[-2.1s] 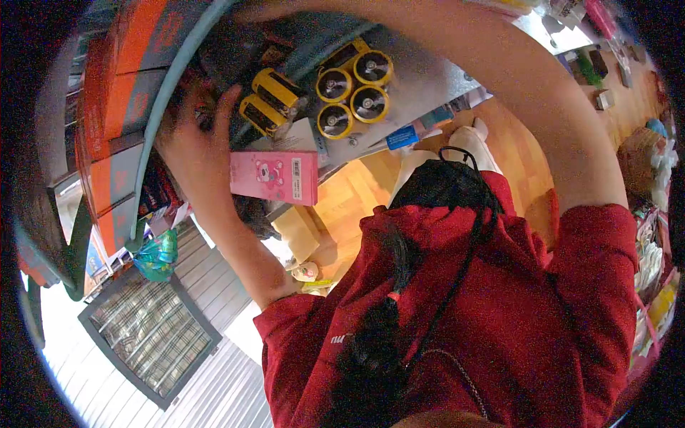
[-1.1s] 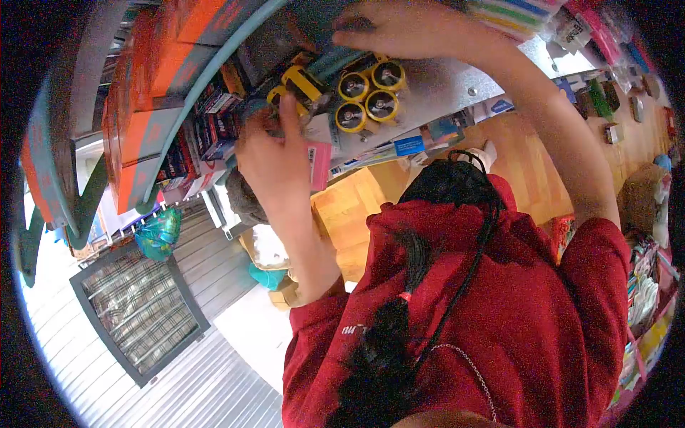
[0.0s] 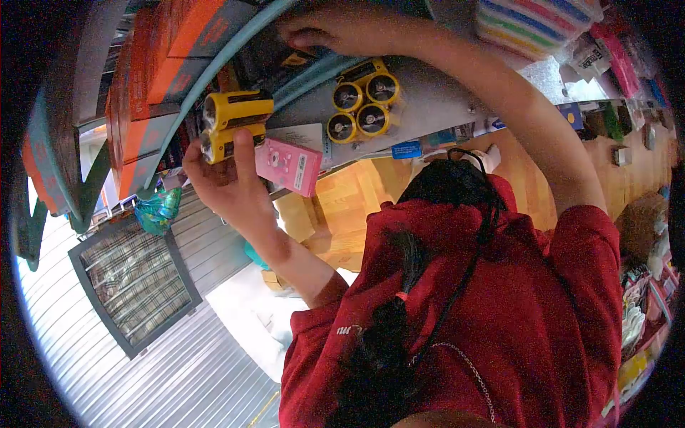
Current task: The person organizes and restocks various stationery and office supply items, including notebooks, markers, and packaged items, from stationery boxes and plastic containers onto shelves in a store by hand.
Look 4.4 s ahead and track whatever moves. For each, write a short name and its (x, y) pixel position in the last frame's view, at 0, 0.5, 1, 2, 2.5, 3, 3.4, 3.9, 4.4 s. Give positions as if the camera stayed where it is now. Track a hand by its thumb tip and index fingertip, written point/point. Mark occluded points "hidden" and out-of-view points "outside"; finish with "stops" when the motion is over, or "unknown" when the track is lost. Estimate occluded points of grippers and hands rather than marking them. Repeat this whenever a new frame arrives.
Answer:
yellow two-pack of large batteries: (236, 124) (241, 100) (251, 67) (261, 71) (266, 69) (265, 67) stops
left hand: (242, 130)/(206, 135) (259, 94)/(219, 105) (248, 83)/(229, 64) (268, 78)/(257, 57) (278, 85)/(257, 55) (275, 69)/(265, 47) (261, 69)/(261, 51) (259, 69)/(262, 49) (279, 78)/(264, 51)
right hand: (295, 46)/(300, 43) (303, 49)/(292, 40) (305, 48)/(292, 37) (297, 54)/(286, 47) (296, 55)/(282, 45) (305, 50)/(292, 40) (298, 55)/(282, 45) (296, 56)/(282, 41) (344, 79)/(316, 45)

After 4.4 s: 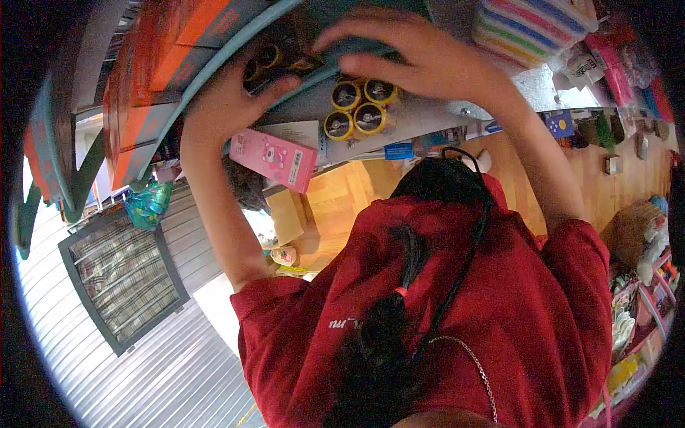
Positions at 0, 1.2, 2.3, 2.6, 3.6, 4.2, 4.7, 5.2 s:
yellow two-pack of large batteries: (354, 121) (347, 123) (347, 123) (348, 123) (285, 114) (282, 83) hidden hidden
yellow two-pack of large batteries: (363, 93) (362, 102) (362, 102) (364, 101) (373, 106) (352, 122) stops
left hand: (279, 75)/(265, 47) (249, 59)/(252, 41) (263, 37)/(262, 16) (256, 48)/(261, 26) (273, 126)/(256, 97) (249, 111)/(234, 97) (253, 130)/(247, 120) (254, 132)/(254, 122)
right hand: (344, 76)/(319, 42) (388, 130)/(331, 104) (389, 130)/(331, 103) (390, 133)/(328, 101) (381, 134)/(348, 81) (304, 98)/(277, 53) (273, 35)/(266, 21) (272, 22)/(265, 10)

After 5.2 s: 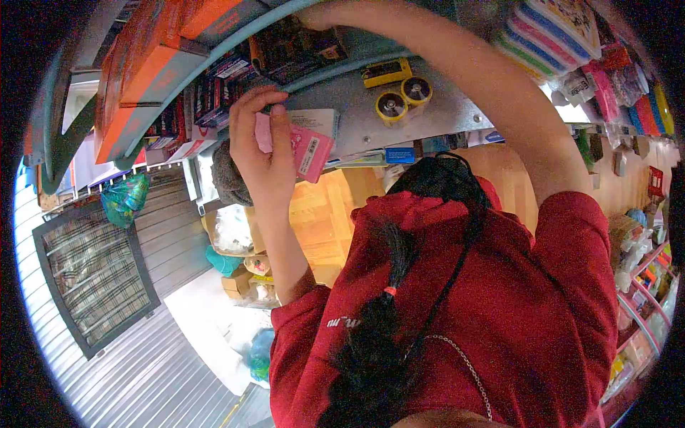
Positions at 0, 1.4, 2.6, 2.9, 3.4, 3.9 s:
yellow two-pack of large batteries: (404, 98) (394, 98) (299, 32) (303, 31) (300, 28) hidden
left hand: (277, 109)/(278, 99) (394, 113)/(371, 60) (299, 48)/(288, 10) (296, 42)/(299, 13) (289, 34)/(285, 15) (287, 48)/(286, 29)
right hand: (298, 10)/outside (413, 125)/(407, 81) (433, 74)/(421, 66) (433, 75)/(423, 67) (418, 85)/(415, 54) (412, 79)/(398, 53)

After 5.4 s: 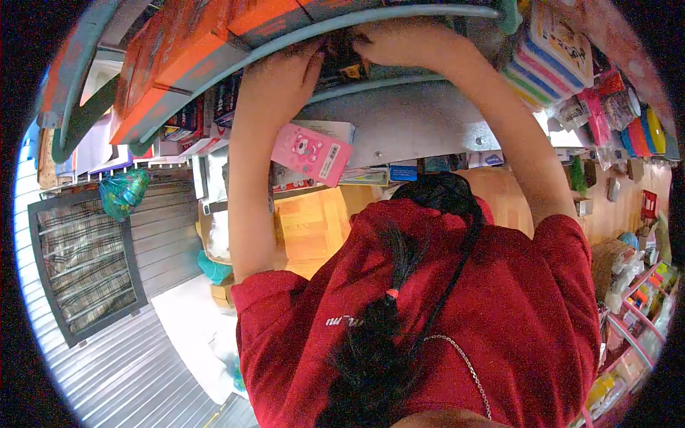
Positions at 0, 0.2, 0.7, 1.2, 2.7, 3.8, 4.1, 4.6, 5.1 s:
pink box with bear picture: (309, 153) (309, 153) (309, 153) (309, 153) (301, 147) (454, 153) (448, 121) (438, 121) (437, 120)
dark grey cloth: (255, 182) (255, 182) (255, 182) (255, 182) (255, 182) (255, 182) (255, 182) (244, 167) (244, 178)
left hand: (318, 60)/(313, 45) (307, 60)/(304, 42) (296, 81)/(289, 63) (299, 88)/(291, 58) (357, 180)/(331, 128) (450, 212)/(469, 188) (290, 173)/(261, 152) (244, 166)/(224, 151) (232, 193)/(199, 181)
right hand: (360, 42)/(363, 24) (367, 31)/(370, 12) (337, 33)/(337, 22) (332, 29)/(338, 16) (591, 149)/(584, 138) (470, 155)/(456, 138) (467, 126)/(455, 101) (458, 125)/(448, 94) (454, 125)/(444, 94)

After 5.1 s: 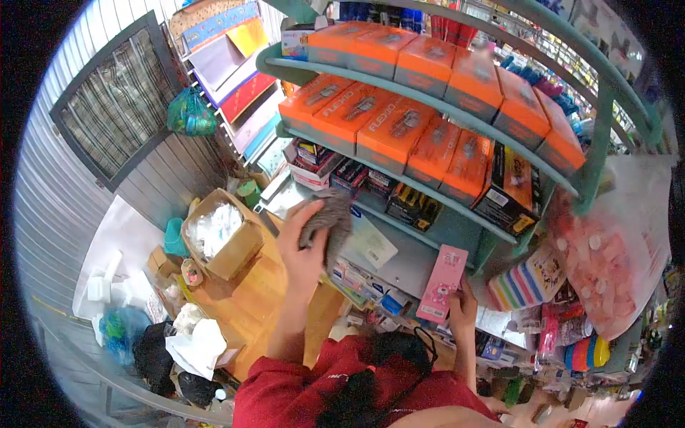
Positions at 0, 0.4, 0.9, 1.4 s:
pink box with bear picture: (442, 284) (462, 311) (475, 328) (465, 326)
dark grey cloth: (327, 224) (449, 268) (430, 280) (430, 280)
flat white and blue box: (367, 240) (367, 240) (367, 240) (344, 230)
left hand: (330, 226)/(330, 204) (444, 279)/(463, 262) (405, 240)/(360, 216) (367, 265)/(326, 238)
right hand: (450, 292)/(457, 272) (473, 317)/(479, 298) (484, 338)/(490, 315) (475, 334)/(476, 311)

